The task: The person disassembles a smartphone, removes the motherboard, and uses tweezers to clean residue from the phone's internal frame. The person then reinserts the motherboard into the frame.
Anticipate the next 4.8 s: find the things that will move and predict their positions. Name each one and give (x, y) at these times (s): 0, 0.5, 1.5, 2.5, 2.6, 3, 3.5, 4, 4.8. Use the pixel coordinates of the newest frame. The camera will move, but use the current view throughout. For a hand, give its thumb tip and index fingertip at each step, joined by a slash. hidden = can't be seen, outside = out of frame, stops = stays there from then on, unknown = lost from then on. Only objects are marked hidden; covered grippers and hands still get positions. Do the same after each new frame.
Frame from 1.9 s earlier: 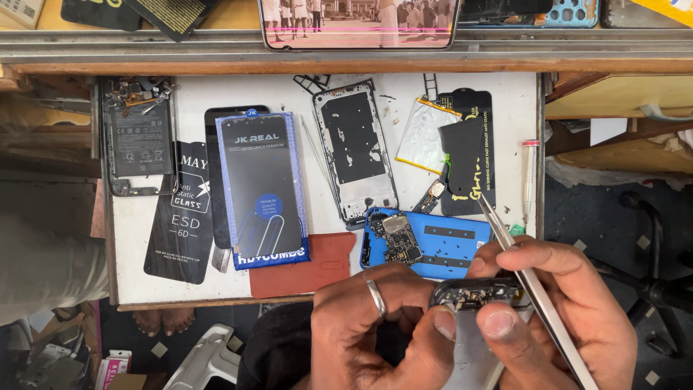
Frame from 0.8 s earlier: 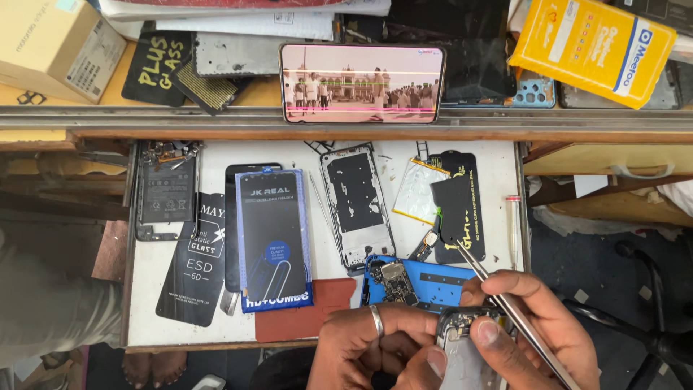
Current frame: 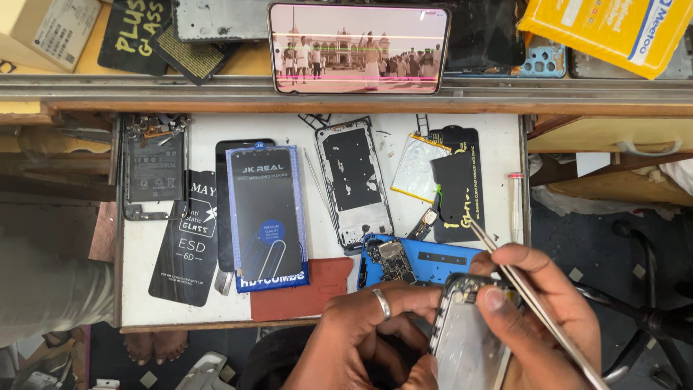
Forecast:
silver phone frame with black rim: (472, 338) (472, 331) (472, 360) (513, 220) (516, 221) (513, 217) (518, 220) stops
metal tweezers: (538, 308) (538, 296) (475, 325) (468, 338) (464, 336) (469, 338) (478, 338) (503, 329) (528, 319)
left hand: (430, 363)/(438, 305) (435, 370)/(436, 291) (433, 372)/(434, 368) (427, 298)/(425, 252) (433, 294)/(433, 251) (431, 292)/(429, 252) (426, 294)/(428, 249) (421, 289)/(428, 253) (414, 289)/(425, 254)
right hand: (491, 293)/(493, 259) (496, 278)/(496, 246) (433, 355)/(417, 326) (486, 379)/(488, 347) (480, 377)/(486, 343) (481, 361)/(483, 330) (499, 369)/(488, 339) (527, 368)/(515, 327) (555, 349)/(530, 324)

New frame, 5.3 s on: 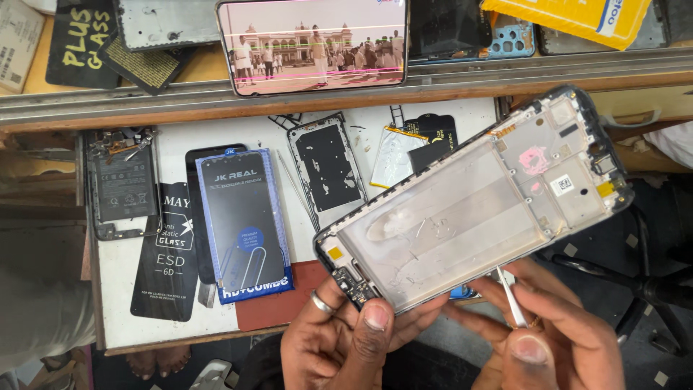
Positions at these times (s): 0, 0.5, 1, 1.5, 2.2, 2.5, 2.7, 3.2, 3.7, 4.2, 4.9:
silver phone frame with black rim: (474, 203) (457, 205) (456, 216) (459, 238) (448, 260) (442, 260) (438, 260) (397, 295) (367, 299) (370, 303) (377, 316)
metal tweezers: (514, 303) (514, 309) (544, 325) (566, 327) (588, 326) (580, 327) (571, 327) (510, 327) (501, 314) (481, 335) (493, 334)
left hand: (377, 296)/(381, 258) (384, 300)/(381, 264) (399, 315)/(387, 269) (425, 330)/(402, 263) (368, 308)/(421, 282) (429, 375)/(421, 284) (426, 366)/(418, 277) (421, 356)/(415, 283) (420, 349)/(418, 281) (423, 353)/(424, 300) (433, 356)/(430, 323)
right hand: (531, 328)/(521, 283) (523, 329)/(515, 263) (543, 287)/(535, 245) (499, 292)/(505, 268) (505, 286)/(509, 261) (491, 289)/(506, 263) (487, 295)/(508, 267) (451, 317)/(462, 297) (494, 309)/(490, 281) (486, 351)/(479, 318) (499, 350)/(493, 320)

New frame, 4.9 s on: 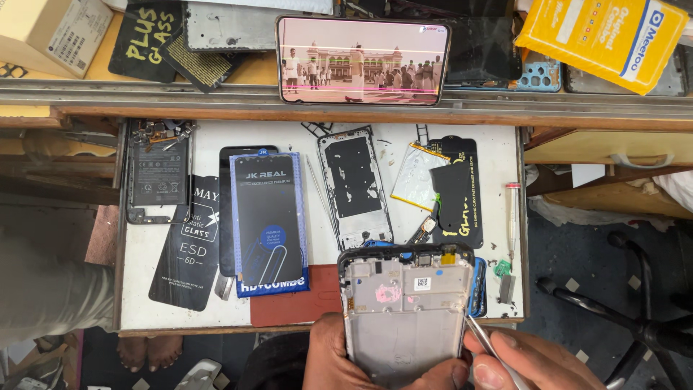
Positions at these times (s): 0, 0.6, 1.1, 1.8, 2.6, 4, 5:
silver phone frame with black rim: (405, 323) (408, 328) (410, 326) (355, 283) (321, 285) (374, 301) (368, 296)
metal tweezers: (498, 355) (500, 357) (528, 355) (629, 298) (489, 201) stops
left hand: (459, 366)/(457, 334) (447, 362)/(446, 321) (452, 360)/(446, 312) (388, 284)/(379, 257) (349, 277)/(346, 260) (401, 317)/(399, 294) (402, 307)/(402, 283)
right hand: (503, 372)/(499, 342) (492, 378)/(498, 335) (529, 352)/(520, 321) (574, 276)/(578, 271) (483, 219)/(501, 214) (416, 293)/(417, 275) (431, 279)/(435, 257)

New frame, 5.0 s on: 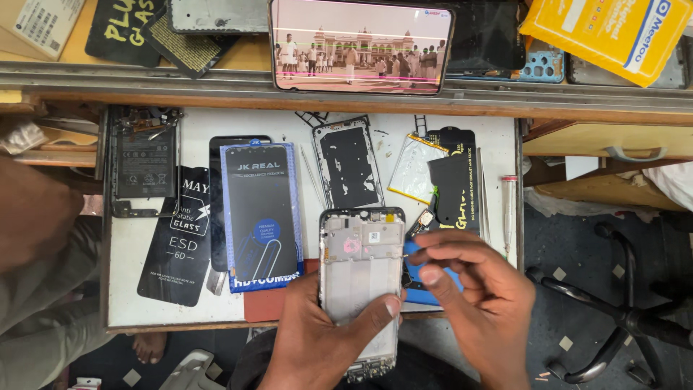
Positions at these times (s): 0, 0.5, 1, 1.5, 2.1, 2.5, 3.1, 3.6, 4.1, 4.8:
silver phone frame with black rim: (361, 292) (313, 262) (324, 263) (382, 285) (412, 310) (416, 309) (421, 313) (427, 315) (429, 316) (434, 326)
phone motherboard: hidden (391, 265) (410, 272) (460, 266) (501, 314) (490, 268) (443, 270) (446, 271) (446, 271) (448, 282)
left hand: (396, 303)/(395, 278) (343, 262)/(344, 246) (351, 258)/(351, 246) (399, 277)/(395, 284) (437, 306)/(437, 290) (442, 313)/(435, 285) (438, 317)/(441, 287) (439, 321)/(431, 272) (446, 325)/(437, 276) (454, 345)/(463, 307)
right hand: (425, 274)/(429, 252) (385, 281)/(396, 233) (409, 268)/(422, 258) (487, 270)/(499, 248) (515, 341)/(528, 340) (523, 283)/(520, 273) (472, 283)/(489, 268) (455, 283)/(492, 261) (450, 280)/(488, 263) (451, 289)/(452, 278)

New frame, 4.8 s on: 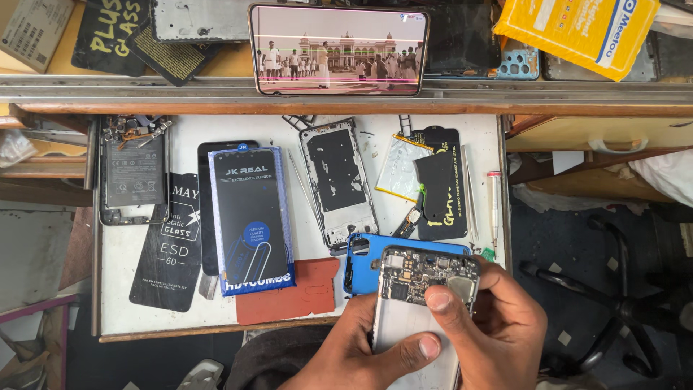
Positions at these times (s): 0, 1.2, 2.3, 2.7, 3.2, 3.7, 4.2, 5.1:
silver phone frame with black rim: (420, 325) (423, 326) (406, 308) (398, 296) (405, 290) (397, 297) (426, 226) hidden
phone motherboard: (429, 281) (432, 284) (416, 270) (411, 270) (411, 276) (406, 268) (428, 219) hidden
left hand: (438, 343)/(448, 306) (438, 339)/(443, 306) (409, 298)/(402, 248) (398, 299)/(389, 246) (397, 305)/(395, 255) (394, 299)/(384, 231) (386, 267)/(380, 220) (369, 269)/(375, 221)
right hand: (435, 287)/(437, 277) (474, 290)/(468, 280) (435, 288)/(454, 243) (427, 293)/(447, 250) (427, 291)/(449, 255) (421, 294)/(446, 248) (366, 236)/(377, 204) unknown

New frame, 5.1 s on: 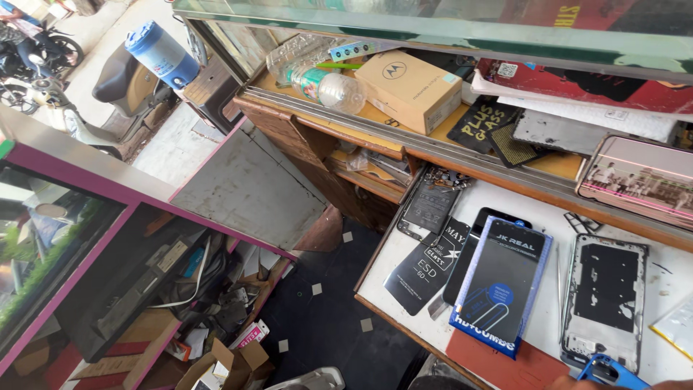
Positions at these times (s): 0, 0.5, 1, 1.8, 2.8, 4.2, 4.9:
silver phone frame with black rim: hidden hidden (638, 388) outside outside outside outside
phone motherboard: hidden hidden (643, 383) outside outside outside outside
left hand: outside/(677, 375) outside/(637, 363) (561, 387)/(595, 336) outside/(650, 370) outside outside outside

